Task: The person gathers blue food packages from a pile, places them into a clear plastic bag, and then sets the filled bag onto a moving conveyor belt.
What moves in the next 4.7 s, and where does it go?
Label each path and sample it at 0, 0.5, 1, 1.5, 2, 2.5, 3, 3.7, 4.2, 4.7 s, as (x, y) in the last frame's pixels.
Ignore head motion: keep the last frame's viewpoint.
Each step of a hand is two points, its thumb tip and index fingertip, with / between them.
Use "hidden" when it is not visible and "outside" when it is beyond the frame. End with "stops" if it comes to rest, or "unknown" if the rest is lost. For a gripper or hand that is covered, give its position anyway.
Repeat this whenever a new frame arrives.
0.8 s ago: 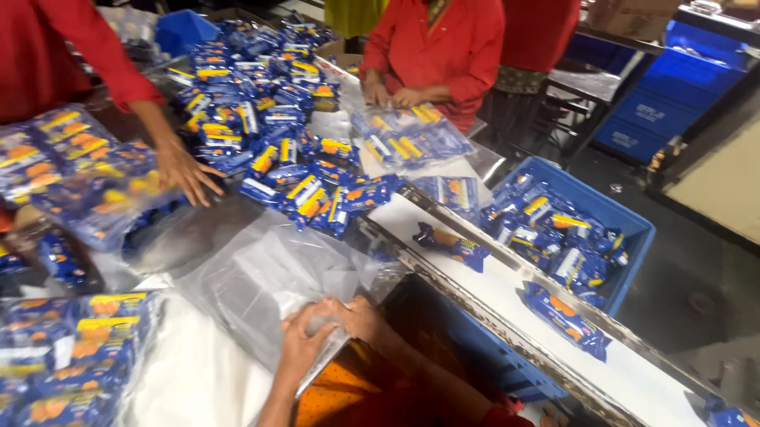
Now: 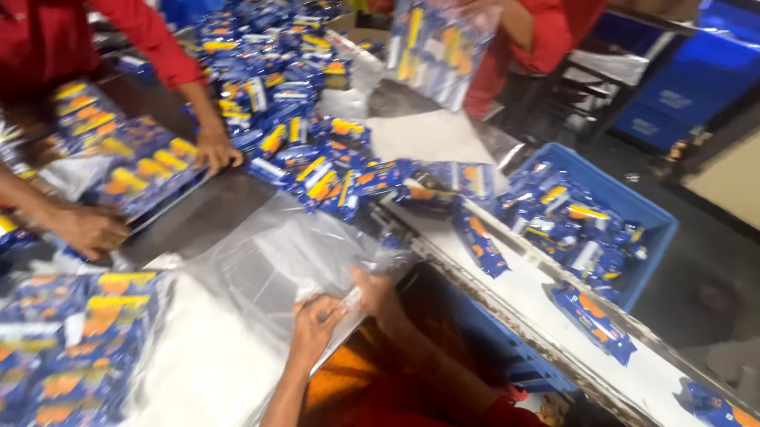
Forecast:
clear plastic bag: (297, 267) (303, 261) (306, 276) (283, 267) (275, 267) (277, 263) (294, 269) (288, 261) (290, 266) (299, 270)
blue snack packets: (590, 320) (590, 320) (465, 226) (386, 288) (323, 302) (314, 301) (317, 250) (322, 228) stops
blue snack packets: hidden hidden hidden hidden hidden hidden (603, 319) (533, 260) (359, 318) (306, 258)
left hand: (342, 311)/(339, 309) (331, 305)/(332, 301) (333, 302)/(334, 299) (327, 297)/(324, 285) (266, 294)/(260, 280) (287, 326)/(290, 269) (313, 370)/(346, 345) (304, 334)/(307, 308) (325, 340)/(337, 272) (307, 369)/(328, 352)
right hand: (353, 277)/(352, 293) (362, 282)/(367, 285) (460, 238)/(476, 209) (405, 317)/(392, 281) (336, 308)/(323, 290) (311, 308)/(316, 287) (311, 272)/(308, 254) (518, 278)/(536, 257) (355, 326)/(350, 304) (283, 287)/(280, 263)

